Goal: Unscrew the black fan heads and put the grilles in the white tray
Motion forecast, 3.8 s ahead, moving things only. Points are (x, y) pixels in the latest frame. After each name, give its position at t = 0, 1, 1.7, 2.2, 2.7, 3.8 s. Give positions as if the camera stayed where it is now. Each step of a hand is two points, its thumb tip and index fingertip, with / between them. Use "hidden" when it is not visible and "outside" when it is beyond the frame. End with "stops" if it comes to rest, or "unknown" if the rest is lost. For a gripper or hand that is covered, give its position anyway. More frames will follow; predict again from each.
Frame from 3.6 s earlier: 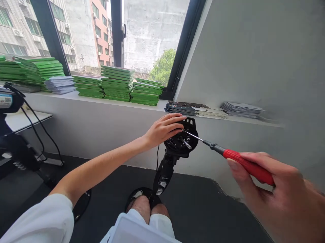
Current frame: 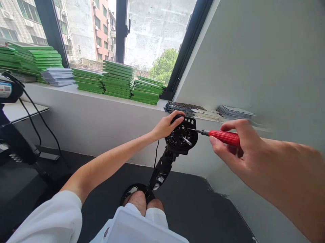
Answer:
right hand: (216, 139)/(230, 135) (216, 140)/(224, 137) (215, 147)/(225, 138) (213, 143)/(224, 135) (212, 141)/(229, 134) (212, 137)/(224, 134)

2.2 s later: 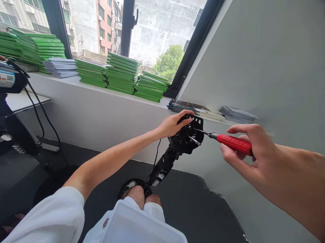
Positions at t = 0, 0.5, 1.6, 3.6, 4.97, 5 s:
red-handled screwdriver: (226, 140) (229, 138) (235, 141) (226, 136) (229, 139) (228, 139)
right hand: (226, 145)/(237, 137) (225, 142)/(242, 136) (227, 139)/(236, 136) (232, 142)/(239, 124) (233, 141)/(240, 136) (233, 142)/(239, 136)

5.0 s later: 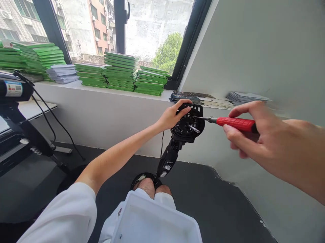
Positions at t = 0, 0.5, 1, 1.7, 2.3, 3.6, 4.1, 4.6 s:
red-handled screwdriver: (226, 122) (229, 121) (231, 119) (223, 121) (229, 123) (226, 123) (227, 123) (203, 204)
left hand: (189, 108)/(191, 105) (189, 108)/(192, 104) (189, 108)/(193, 104) (190, 108)/(193, 105) (190, 109)/(192, 105) (189, 109)/(192, 105) (189, 109)/(192, 104) (137, 165)/(140, 162)

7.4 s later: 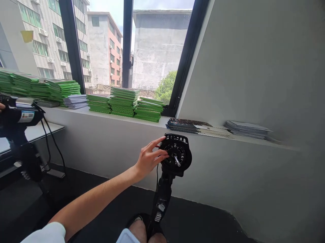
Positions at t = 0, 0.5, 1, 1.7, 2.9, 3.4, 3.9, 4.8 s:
red-handled screwdriver: hidden hidden (198, 198) (181, 178) (180, 157) (176, 156) (176, 155) (175, 160)
left hand: (167, 155)/(167, 155) (165, 155)/(168, 153) (166, 154)/(168, 153) (164, 157)/(168, 155) (162, 154)/(166, 151) stops

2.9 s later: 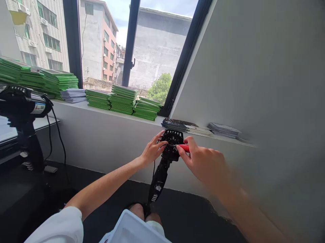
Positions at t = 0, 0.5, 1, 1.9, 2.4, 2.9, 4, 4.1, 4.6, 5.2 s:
left hand: (164, 146)/(168, 144) (163, 146)/(167, 142) (163, 146)/(167, 143) (164, 145)/(166, 144) (164, 145)/(166, 144) (163, 145)/(166, 143) (164, 147)/(166, 136) (163, 143)/(163, 130) (165, 141)/(167, 134) (163, 144)/(166, 134)
right hand: (179, 147)/(186, 147) (178, 144)/(187, 146) (179, 144)/(187, 145) (175, 145)/(183, 146) (176, 147)/(178, 140) (177, 144)/(185, 146) (178, 149)/(179, 143) (178, 145)/(183, 146) (177, 150)/(179, 144) (178, 147)/(182, 144)

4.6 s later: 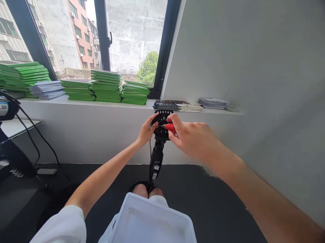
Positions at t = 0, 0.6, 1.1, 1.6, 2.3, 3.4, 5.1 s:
red-handled screwdriver: (169, 126) (170, 124) (170, 127) (171, 127) (172, 128) (171, 126) (193, 157)
left hand: (157, 123)/(158, 114) (155, 126)/(158, 116) (158, 129)/(160, 125) stops
right hand: (169, 129)/(171, 123) (170, 126)/(175, 122) (170, 127)/(176, 126) (169, 125)/(180, 129) (169, 126)/(180, 128) (168, 126)/(177, 125) (194, 161)/(195, 155)

